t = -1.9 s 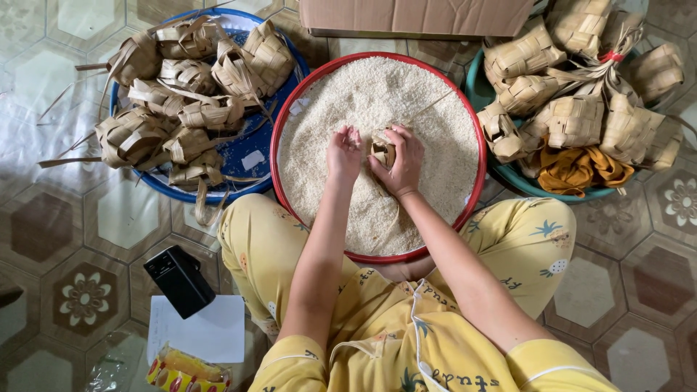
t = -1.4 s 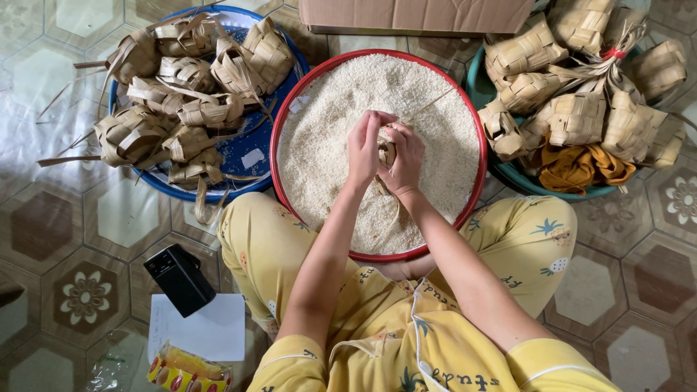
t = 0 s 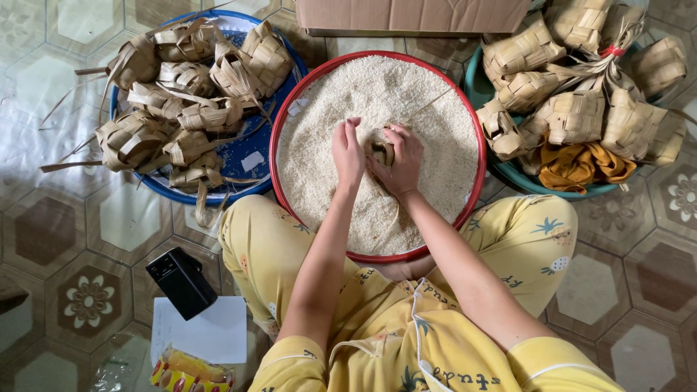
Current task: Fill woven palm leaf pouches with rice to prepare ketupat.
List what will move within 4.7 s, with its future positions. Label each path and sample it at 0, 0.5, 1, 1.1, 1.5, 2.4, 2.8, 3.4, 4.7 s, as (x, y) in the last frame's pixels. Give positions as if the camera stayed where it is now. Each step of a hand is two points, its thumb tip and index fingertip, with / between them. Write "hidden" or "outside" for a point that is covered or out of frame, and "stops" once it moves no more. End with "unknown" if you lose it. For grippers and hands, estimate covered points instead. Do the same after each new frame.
left hand: (352, 122)/(363, 119) (328, 127)/(339, 125) (360, 118)/(381, 116) (352, 117)/(370, 113) (337, 134)/(345, 129) (346, 134)/(349, 132) (328, 130)/(334, 132) (357, 126)/(365, 125) (352, 135)/(357, 131)

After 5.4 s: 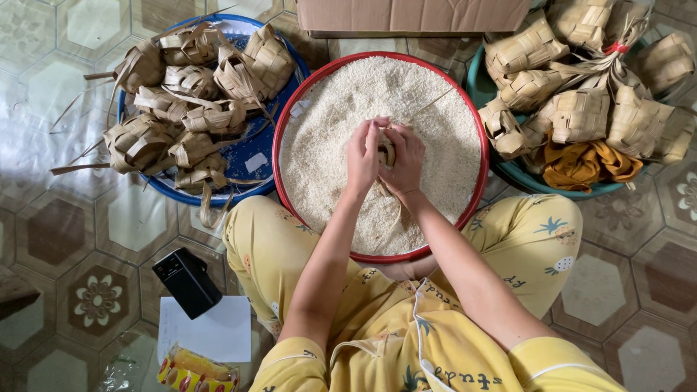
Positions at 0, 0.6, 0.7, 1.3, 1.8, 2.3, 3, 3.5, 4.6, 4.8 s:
left hand: (374, 123)/(387, 122) (337, 136)/(347, 132) (335, 132)/(346, 131) (359, 119)/(375, 114) (343, 136)/(352, 132) (368, 122)/(384, 119) (336, 131)/(345, 132) (365, 124)/(374, 124) (368, 135)/(366, 130) (358, 137)/(360, 131)

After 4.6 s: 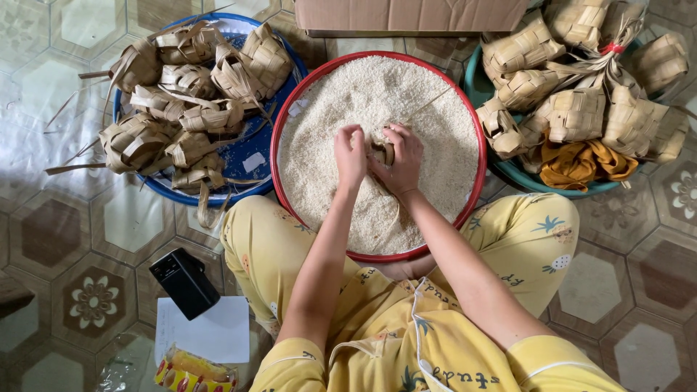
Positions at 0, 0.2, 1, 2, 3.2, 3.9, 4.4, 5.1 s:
left hand: (365, 133)/(363, 128) (355, 135)/(358, 129) (365, 124)/(375, 121) (379, 127)/(391, 126) (381, 130)/(389, 128) (339, 125)/(351, 128) (382, 131)/(387, 128) (340, 126)/(352, 127)

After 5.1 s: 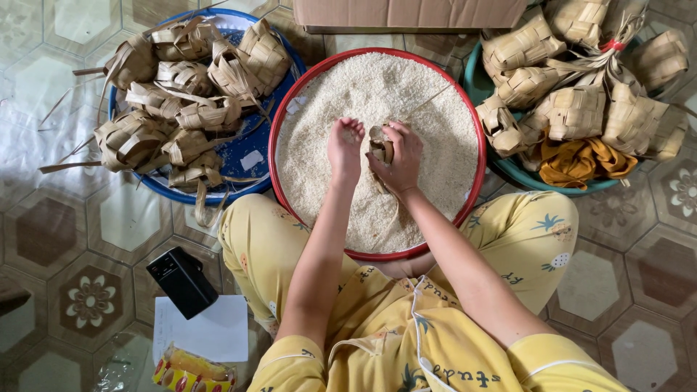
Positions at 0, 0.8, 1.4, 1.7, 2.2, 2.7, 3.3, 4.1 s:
left hand: (337, 120)/(349, 121) (354, 129)/(363, 126) (374, 122)/(388, 124) (364, 126)/(372, 123) (388, 138)/(387, 131) (358, 136)/(359, 131) (339, 121)/(352, 117) (340, 136)/(351, 134)

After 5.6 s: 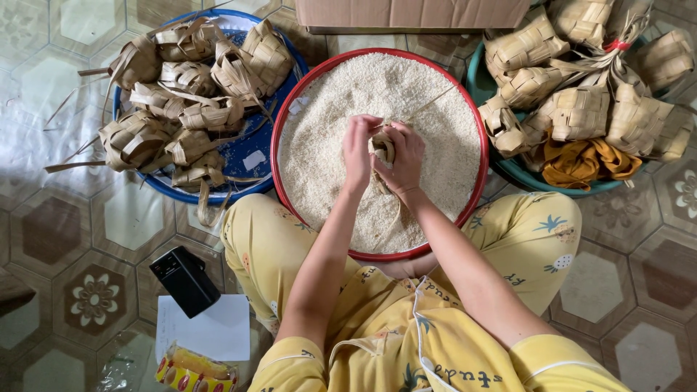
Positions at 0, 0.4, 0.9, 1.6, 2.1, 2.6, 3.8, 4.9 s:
left hand: (362, 120)/(376, 122) (355, 125)/(362, 123) (336, 130)/(345, 131) (354, 130)/(361, 125) (342, 119)/(355, 113) (379, 124)/(385, 117) (364, 123)/(376, 122) (379, 126)/(390, 125)

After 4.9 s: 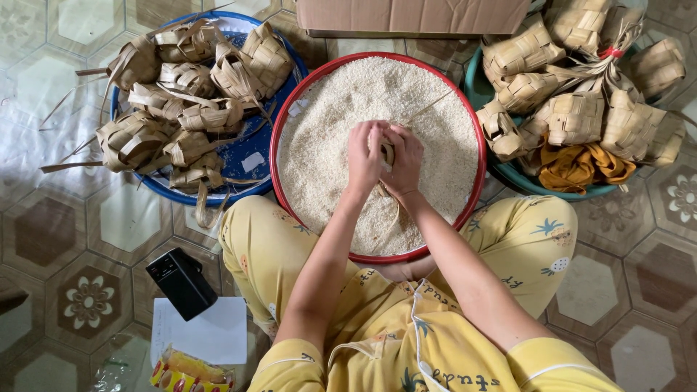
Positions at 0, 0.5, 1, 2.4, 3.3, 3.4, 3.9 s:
woven palm leaf pouch: (386, 151) (381, 152) (387, 153) (393, 141) (395, 129) stops
left hand: (377, 126)/(388, 126) (344, 137)/(352, 132) (385, 132)/(395, 127) (360, 151)/(360, 148) (413, 156)/(412, 140) (422, 161)/(426, 134) (433, 177)/(426, 141)
right hand: (369, 154)/(384, 131) (365, 155)/(382, 129) (370, 153)/(385, 133) (380, 134)/(392, 112) (438, 109)/(444, 106) (431, 108)/(434, 101) (455, 110)/(429, 98)

